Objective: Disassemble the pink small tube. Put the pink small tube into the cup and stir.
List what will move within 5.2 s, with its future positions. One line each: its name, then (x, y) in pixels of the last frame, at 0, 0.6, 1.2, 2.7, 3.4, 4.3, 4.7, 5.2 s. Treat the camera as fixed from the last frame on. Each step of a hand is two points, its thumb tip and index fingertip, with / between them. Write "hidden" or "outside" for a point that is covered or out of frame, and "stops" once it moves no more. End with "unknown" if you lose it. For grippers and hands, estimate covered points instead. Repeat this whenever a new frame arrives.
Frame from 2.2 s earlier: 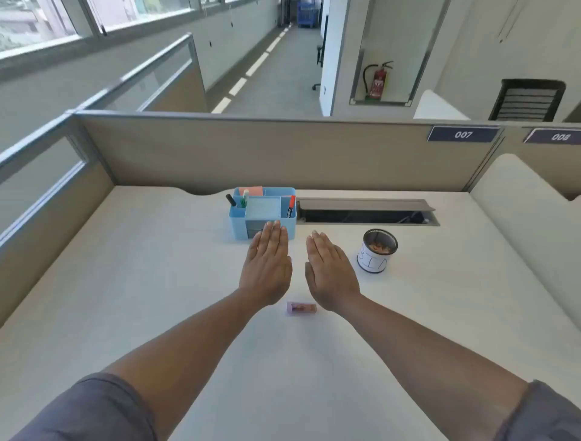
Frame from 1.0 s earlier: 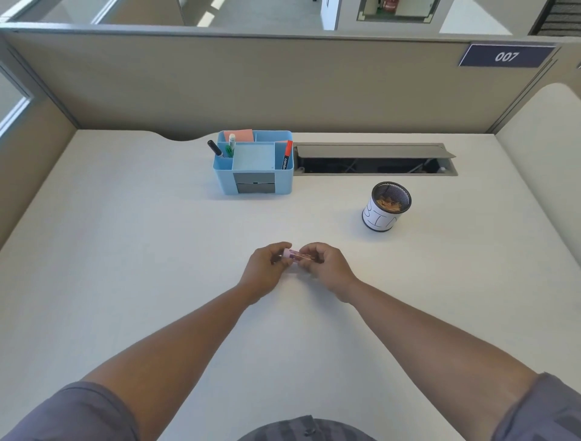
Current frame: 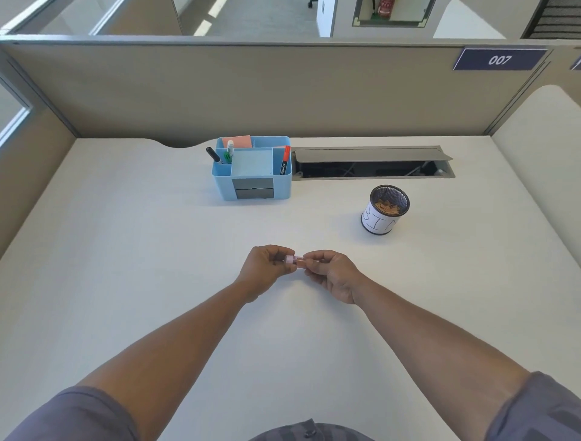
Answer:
small translucent pink tube: (300, 262) (310, 250) (388, 191) (399, 185) (397, 185) stops
small pale pink tube cap: (290, 259) (287, 253) (318, 238) (316, 233) stops
left hand: (294, 268)/(292, 256) (290, 254)/(289, 253) (317, 241)/(318, 240) (315, 235)/(317, 239) stops
right hand: (305, 264)/(305, 259) (318, 258)/(318, 247) (391, 196)/(402, 197) (401, 182)/(402, 176) (392, 182)/(397, 184) (389, 183)/(397, 180) (388, 181)/(399, 176) (388, 181)/(406, 166)

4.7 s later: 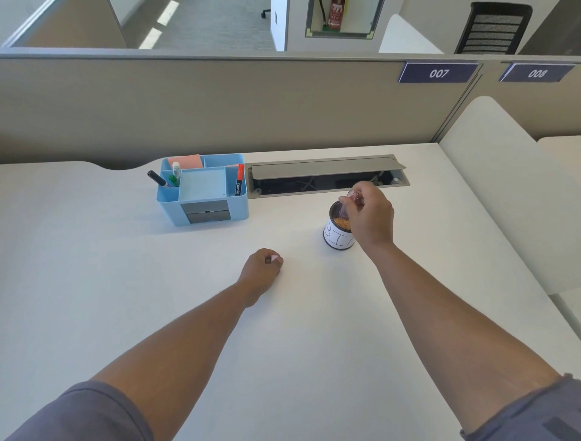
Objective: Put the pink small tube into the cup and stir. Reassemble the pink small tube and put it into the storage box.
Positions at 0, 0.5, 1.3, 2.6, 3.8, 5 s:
small translucent pink tube: (349, 205) (348, 203) (351, 204) (297, 231) (257, 275) (256, 277)
small pale pink tube cap: (274, 257) (273, 258) (274, 258) (260, 267) (242, 276) (244, 278)
left hand: (277, 258)/(279, 260) (277, 257)/(279, 260) (277, 258)/(279, 261) (267, 270)/(263, 267) (242, 281)/(242, 274) (240, 274)/(243, 276)
right hand: (345, 197)/(355, 192) (345, 197)/(360, 181) (356, 202)/(356, 201) (309, 229)/(306, 221) (270, 277)/(267, 270) (265, 281)/(267, 272)

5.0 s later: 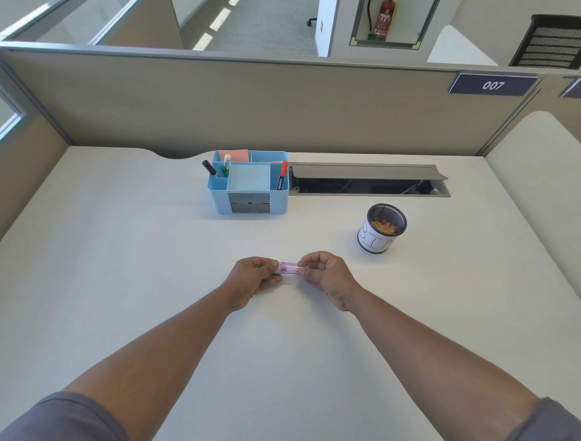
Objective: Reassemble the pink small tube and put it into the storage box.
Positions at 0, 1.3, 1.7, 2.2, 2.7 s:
small translucent pink tube: (291, 268) (294, 270) (281, 218) (248, 179) (248, 180)
small pale pink tube cap: (280, 268) (282, 268) (268, 215) (236, 179) (235, 180)
left hand: (276, 264)/(278, 267) (277, 264)/(280, 266) (254, 265)/(261, 248) (250, 254)/(255, 243) (250, 249)/(257, 241)
right hand: (299, 274)/(302, 264) (303, 275)/(302, 270) (290, 221)/(287, 217) (260, 179)/(256, 175) (259, 180)/(256, 171)

